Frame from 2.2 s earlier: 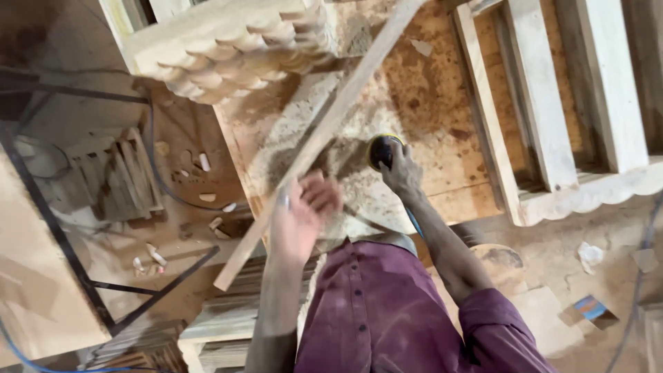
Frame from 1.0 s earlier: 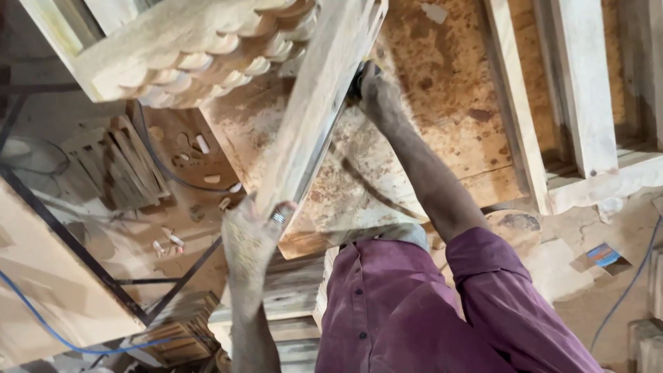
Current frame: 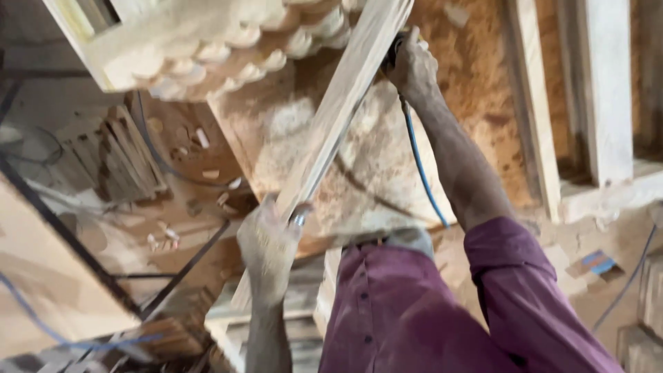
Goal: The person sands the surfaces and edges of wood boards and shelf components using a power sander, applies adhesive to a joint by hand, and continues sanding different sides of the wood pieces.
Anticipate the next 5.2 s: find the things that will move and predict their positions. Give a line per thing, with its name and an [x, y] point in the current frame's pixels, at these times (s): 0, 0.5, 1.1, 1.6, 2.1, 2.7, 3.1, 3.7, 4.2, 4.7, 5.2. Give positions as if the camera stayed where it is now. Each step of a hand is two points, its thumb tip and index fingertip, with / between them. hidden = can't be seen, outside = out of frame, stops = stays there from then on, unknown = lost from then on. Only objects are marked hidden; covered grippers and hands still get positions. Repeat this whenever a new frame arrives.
slatted wooden shelf panel with scalloped edge: [340, 104] [316, 141] [310, 161] [331, 149] [314, 156] [318, 150] [314, 163] [316, 173] [330, 170] [340, 160] [343, 204]
black and yellow power sander with blue hose: [396, 54] [348, 150] [347, 166] [420, 83] [401, 58] [384, 88] [367, 118] [336, 184] [344, 157] [434, 84] [441, 98]
left hand: [315, 207]/[286, 199] [298, 194]/[275, 186] [290, 191]/[259, 182] [294, 204]/[258, 203] [297, 212]/[266, 209] [301, 212]/[275, 205] [310, 198]/[280, 198] [315, 191]/[292, 187] [289, 205]/[287, 191] [295, 222]/[280, 210] [323, 245]/[305, 241]
right hand: [380, 64]/[407, 39] [333, 160]/[349, 138] [345, 170]/[356, 151] [416, 97]/[444, 75] [386, 58]/[418, 21] [376, 75]/[386, 55] [344, 126]/[372, 94] [316, 197]/[321, 182] [348, 174]/[361, 152] [424, 94]/[468, 75] [429, 84]/[478, 51]

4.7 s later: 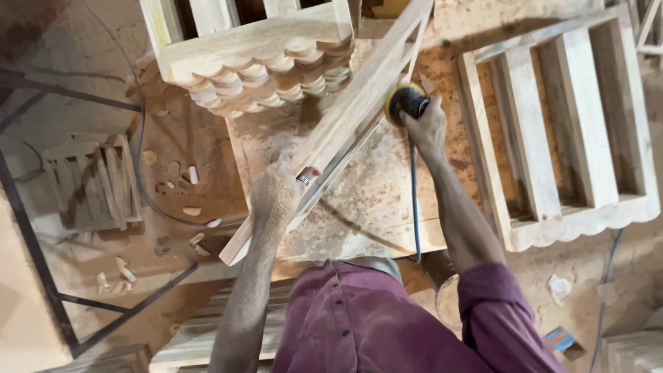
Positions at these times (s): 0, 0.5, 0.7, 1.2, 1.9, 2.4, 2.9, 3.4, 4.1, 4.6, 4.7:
slatted wooden shelf panel with scalloped edge: [347, 124] [347, 152] [341, 155] [336, 172] [338, 175] [351, 158] [347, 174] [356, 191] [374, 186] [371, 214] [374, 209]
black and yellow power sander with blue hose: [407, 104] [414, 91] [380, 122] [385, 140] [306, 238] [326, 197] [419, 96] [420, 187] [368, 235] [361, 257] [362, 252]
left hand: [308, 172]/[295, 164] [329, 185]/[311, 195] [322, 181]/[309, 196] [309, 201]/[306, 193] [316, 187]/[317, 173] [298, 196]/[294, 186] [300, 217]/[292, 212] [313, 248]/[293, 223] outside outside outside
right hand: [401, 110]/[429, 99] [406, 80]/[434, 61] [373, 121]/[403, 101] [367, 145]/[397, 120] [301, 235]/[325, 202] [327, 214]/[338, 188] [414, 111]/[443, 78] [416, 195]/[451, 170] [375, 247]/[385, 211] [370, 264]/[365, 228] [372, 263]/[367, 226]

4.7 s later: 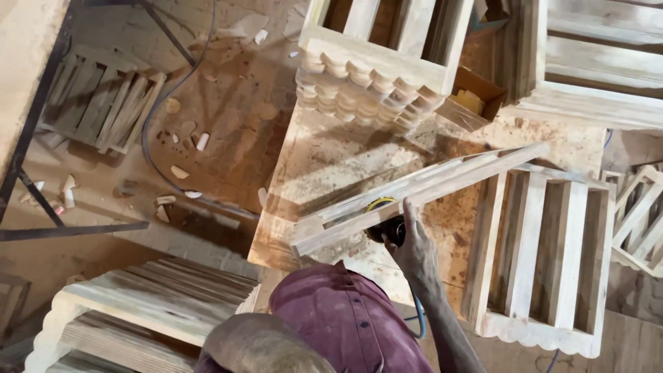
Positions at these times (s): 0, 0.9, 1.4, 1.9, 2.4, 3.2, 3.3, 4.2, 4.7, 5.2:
slatted wooden shelf panel with scalloped edge: [417, 191] [399, 177] [406, 158] [392, 143] [397, 146] [413, 142] [411, 142] [425, 149] [429, 149] [433, 145]
black and yellow power sander with blue hose: [386, 223] [585, 281] [645, 254] [578, 179] [575, 169] [612, 174] [611, 188] [532, 141] [518, 136] [599, 149]
left hand: [322, 325]/[297, 253] [407, 187]/[405, 171] [491, 189]/[470, 166] [490, 179]/[470, 157] [494, 170]/[473, 152] [507, 176]/[486, 149] [501, 166]/[479, 149] [421, 153]/[388, 121] [429, 151]/[391, 124] [422, 130]/[392, 117]
right hand: [384, 240]/[408, 199] [579, 291]/[641, 311] [662, 254]/outside [584, 181]/[621, 162] [565, 170]/[598, 147] [616, 162]/[633, 151] [622, 169]/[628, 163] [543, 136]/[571, 121] [518, 141]/[560, 108] [591, 142]/[647, 114]

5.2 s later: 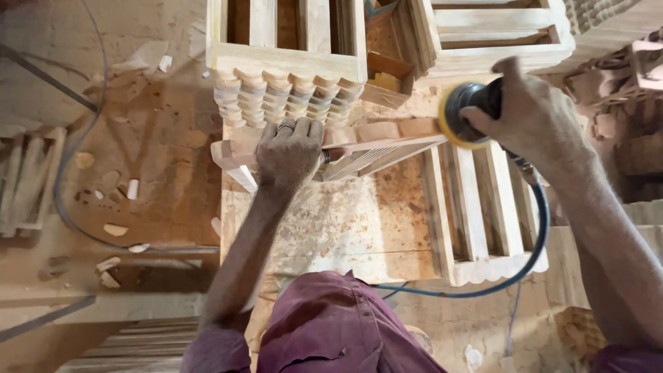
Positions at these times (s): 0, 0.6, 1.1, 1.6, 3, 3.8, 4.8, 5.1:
slatted wooden shelf panel with scalloped edge: [352, 147] [344, 150] [344, 150] [351, 150] [354, 166] [362, 149] [358, 147] [359, 141]
black and yellow power sander with blue hose: [477, 112] [428, 118] [434, 111] [421, 119] [376, 119] [407, 132] [421, 114] [453, 109]
left hand: [338, 137]/[308, 133] [353, 149]/[308, 145] [348, 150]/[304, 140] [349, 154]/[309, 139] [344, 157]/[298, 148] [357, 148]/[308, 137] [345, 150]/[294, 142] [302, 121]/[293, 122]
right hand: [469, 109]/[497, 76] [417, 119]/[433, 98] [429, 107]/[449, 81] [425, 114]/[441, 87] [376, 135]/[384, 88] [395, 137]/[408, 102] [422, 112]/[430, 94] [447, 105]/[474, 62]

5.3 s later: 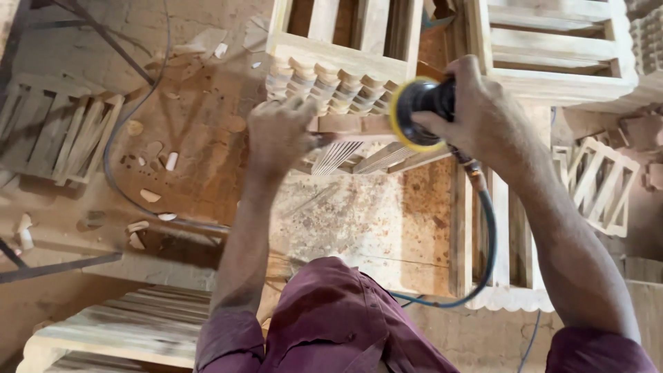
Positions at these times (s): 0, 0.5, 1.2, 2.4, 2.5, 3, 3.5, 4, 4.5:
slatted wooden shelf panel with scalloped edge: [378, 143] [371, 157] [391, 155] [379, 116] [379, 120] [390, 118] [403, 131] stops
black and yellow power sander with blue hose: [427, 111] [381, 121] [371, 118] [381, 90] [384, 94] [397, 105] [398, 114] [364, 122] [363, 118]
left hand: [319, 122]/[309, 105] [311, 144]/[297, 131] [324, 136]/[310, 121] [326, 141]/[314, 125] [329, 146]/[315, 128] [326, 147]/[314, 131] [339, 157]/[325, 141] [338, 152]/[327, 130] [340, 153]/[332, 139]
right hand: [423, 120]/[457, 77] [387, 130]/[399, 88] [369, 129]/[378, 89] [375, 99]/[381, 78] [380, 103]/[385, 80] [397, 113]/[407, 97] [410, 129]/[423, 97] [378, 144]/[377, 90] [374, 137]/[365, 86]

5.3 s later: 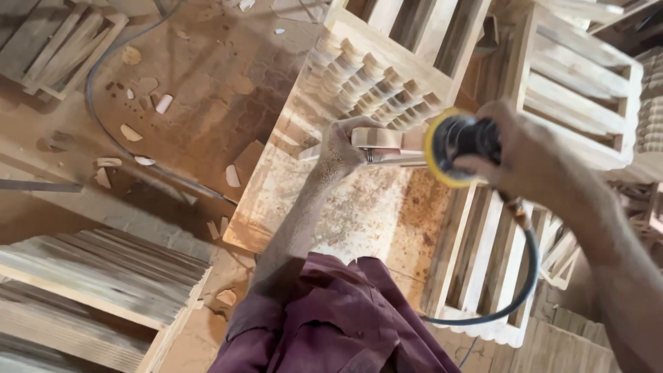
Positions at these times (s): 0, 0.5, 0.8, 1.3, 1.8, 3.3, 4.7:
slatted wooden shelf panel with scalloped edge: [461, 150] [469, 141] [467, 138] [472, 140] [447, 145] [453, 149] [410, 108]
black and yellow power sander with blue hose: [463, 145] [451, 129] [454, 136] [421, 126] [380, 115] [372, 136] [397, 226]
left hand: [389, 143]/[387, 128] [400, 148]/[393, 125] [394, 146]/[391, 122] [394, 143]/[392, 118] [378, 138]/[372, 112] [363, 118]/[375, 111] [291, 102]/[294, 88]
right hand: [464, 157]/[482, 127] [438, 145]/[446, 110] [448, 157]/[459, 131] [423, 143]/[444, 96] [382, 138]/[395, 86] [371, 143]/[386, 100] [384, 232]/[421, 224]

